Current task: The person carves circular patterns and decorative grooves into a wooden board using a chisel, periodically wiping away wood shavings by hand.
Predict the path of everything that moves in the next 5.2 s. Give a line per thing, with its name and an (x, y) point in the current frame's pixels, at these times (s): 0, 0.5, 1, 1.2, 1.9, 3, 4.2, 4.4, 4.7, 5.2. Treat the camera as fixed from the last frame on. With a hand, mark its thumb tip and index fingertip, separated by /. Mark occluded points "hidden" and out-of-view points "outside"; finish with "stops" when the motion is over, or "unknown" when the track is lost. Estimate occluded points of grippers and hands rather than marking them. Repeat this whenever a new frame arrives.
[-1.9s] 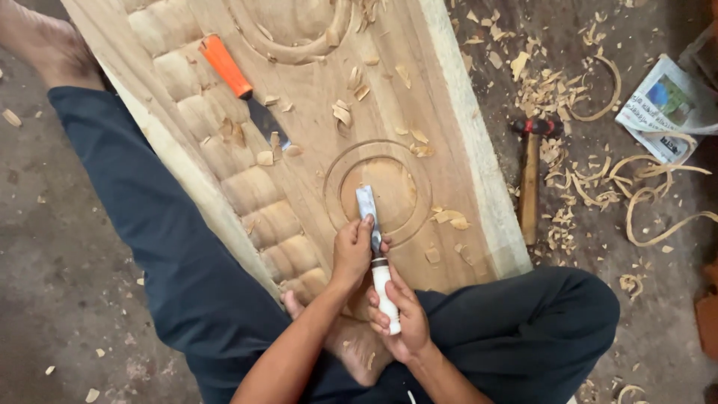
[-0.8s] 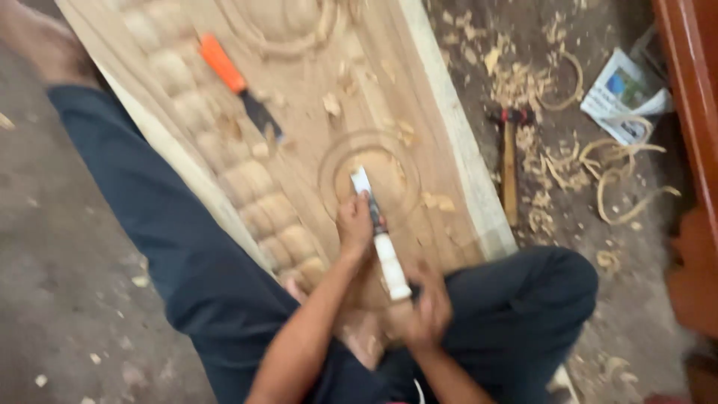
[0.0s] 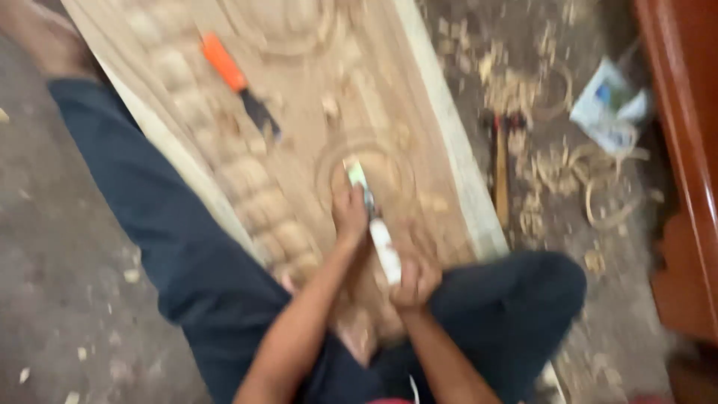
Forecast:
white-handled chisel: (375, 222) (375, 209) (404, 234) (392, 218) (386, 206) (387, 204) (390, 220) (393, 219) (389, 214) (384, 211)
left hand: (355, 174)/(366, 191) (357, 170)/(368, 184) (412, 204)/(411, 211) (390, 199)/(384, 216) (382, 185)/(379, 203) (378, 181)/(378, 200) (375, 191)/(380, 207) (377, 191)/(381, 208) (373, 187)/(377, 209) (371, 190)/(377, 205)
right hand: (411, 252)/(393, 229) (411, 254)/(394, 245) (399, 262)/(412, 235) (398, 255)/(409, 224) (392, 236)/(398, 208) (396, 232)/(401, 205) (452, 247)/(427, 229) (442, 243)/(445, 228) (453, 257)/(437, 241) (396, 243)/(399, 216)

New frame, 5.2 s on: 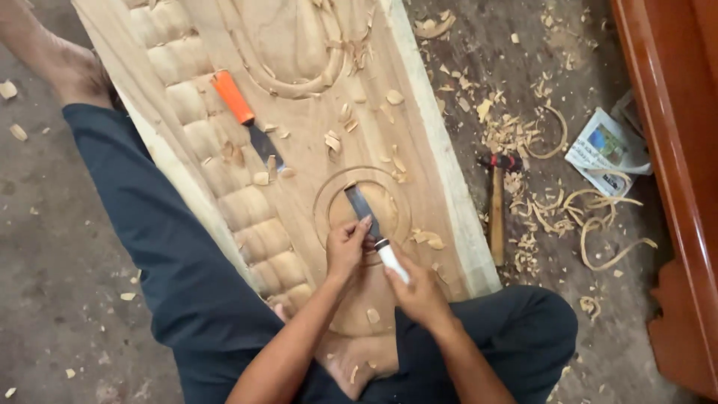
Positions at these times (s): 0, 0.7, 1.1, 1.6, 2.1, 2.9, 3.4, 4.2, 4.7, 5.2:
white-handled chisel: (379, 240) (376, 249) (374, 241) (388, 245) (378, 243) (385, 242) (392, 235) (376, 256) (376, 246) (381, 214)
left hand: (367, 219)/(372, 234) (367, 229)/(368, 244) (363, 218)/(367, 232) (375, 225)/(380, 238) (365, 219)/(368, 236) (365, 218)/(371, 232) (370, 213)/(379, 228) (362, 231)/(366, 250) (361, 222)/(367, 240) (357, 194)/(369, 212)
right hand: (389, 273)/(393, 246) (387, 279)/(389, 254) (387, 269)/(388, 243) (400, 280)/(403, 255) (393, 270)/(390, 247) (446, 258)/(423, 250) (448, 250)/(431, 240) (392, 287)/(390, 258) (393, 276)/(390, 249) (404, 234)/(396, 217)

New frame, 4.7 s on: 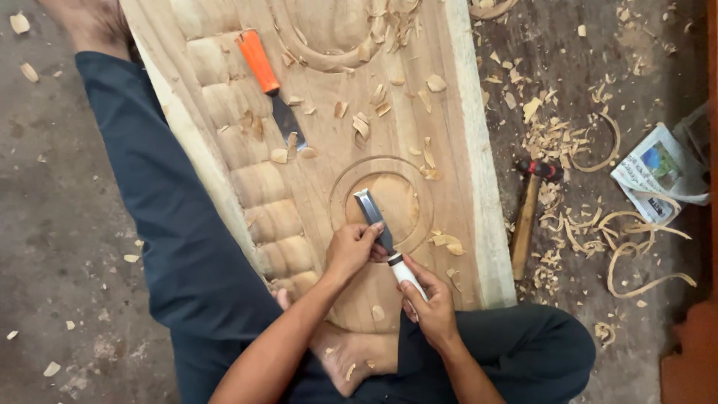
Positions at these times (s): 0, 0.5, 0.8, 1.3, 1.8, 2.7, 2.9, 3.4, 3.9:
white-handled chisel: (392, 251) (402, 220) (387, 260) (414, 254) (384, 248) (372, 257) (383, 261) (385, 249) (410, 246)
left hand: (380, 224)/(383, 243) (381, 195)/(390, 215) (365, 238)/(373, 251) (363, 218)/(360, 214) (375, 212)/(377, 229) (359, 221)/(366, 236) (380, 223)/(375, 240) (380, 210)/(377, 228) (410, 221)/(411, 234)
right hand: (404, 285)/(406, 257) (423, 245)/(418, 225) (405, 307)/(399, 276) (416, 289)/(430, 259) (390, 282)/(396, 251) (379, 304)/(385, 275) (384, 293)/(393, 263) (387, 277)/(395, 248) (416, 291)/(415, 259)

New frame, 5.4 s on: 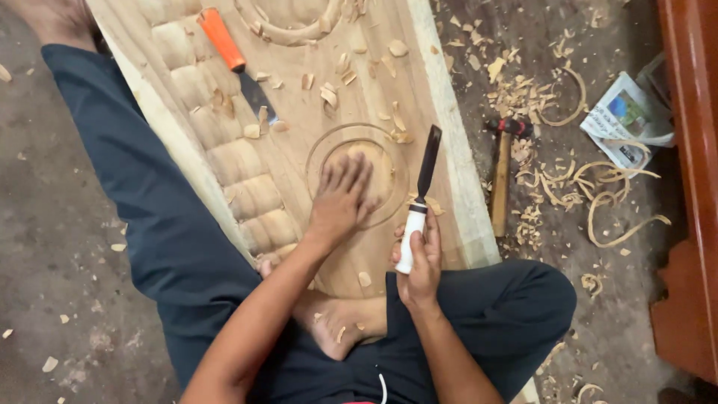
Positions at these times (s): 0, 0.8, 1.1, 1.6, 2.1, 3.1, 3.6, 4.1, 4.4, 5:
white-handled chisel: (418, 202) (368, 217) (372, 202) (371, 211) (371, 207) (372, 218) (368, 213) (369, 212) (398, 203) (361, 218)
left hand: (374, 199)/(367, 162) (367, 189)/(360, 210) (370, 172)/(364, 194) (368, 181)/(363, 199) (369, 174)/(361, 188) (363, 189)/(356, 203) (361, 181)/(358, 196) (363, 178)/(358, 194) (368, 179)/(367, 198) (355, 173)/(357, 192)
right hand: (416, 233)/(424, 208) (370, 246)/(378, 220) (370, 235)/(378, 210) (372, 242)/(380, 216) (368, 234)/(378, 209) (378, 245)/(384, 220) (372, 241)/(378, 216) (373, 239)/(378, 217) (393, 231)/(406, 209) (373, 232)/(366, 211)

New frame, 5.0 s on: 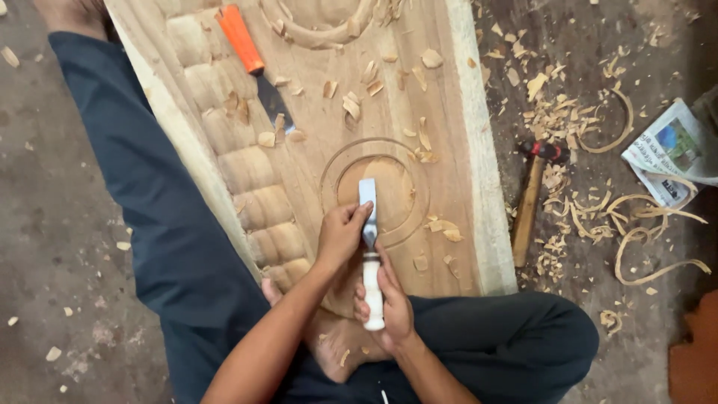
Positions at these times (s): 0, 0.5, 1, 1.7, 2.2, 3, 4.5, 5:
white-handled chisel: (370, 254) (372, 252) (374, 252) (376, 253) (387, 251) (465, 260) (472, 281) (470, 278)
left hand: (368, 204)/(368, 223) (371, 202)/(374, 221) (372, 200)/(371, 222) (374, 200)/(369, 222) (390, 199)/(385, 219) (397, 259)/(404, 231) outside outside
right hand: (381, 272)/(376, 245) (383, 270)/(378, 244) (385, 268)/(379, 242) (388, 268)/(382, 241) (397, 263)/(395, 236) (471, 283)/(478, 251) (447, 305)/(459, 279) (441, 294)/(449, 286)

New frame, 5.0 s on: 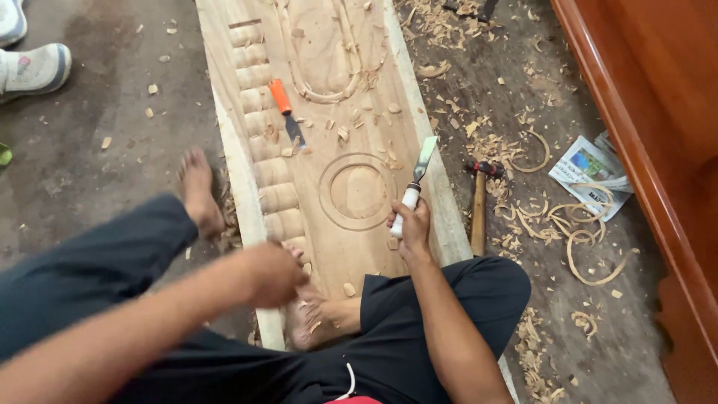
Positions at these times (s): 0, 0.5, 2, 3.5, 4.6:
white-handled chisel: (414, 186) (422, 173) (419, 134) (326, 208) (323, 212)
left hand: (286, 291)/(294, 286) (181, 142)/(192, 144) (274, 117)/(287, 110) (323, 185)/(326, 198) (323, 181)/(325, 191)
right hand: (395, 201)/(402, 199) (400, 191)/(413, 182) (397, 158)/(423, 143) (320, 222)/(334, 210) (320, 218)/(330, 207)

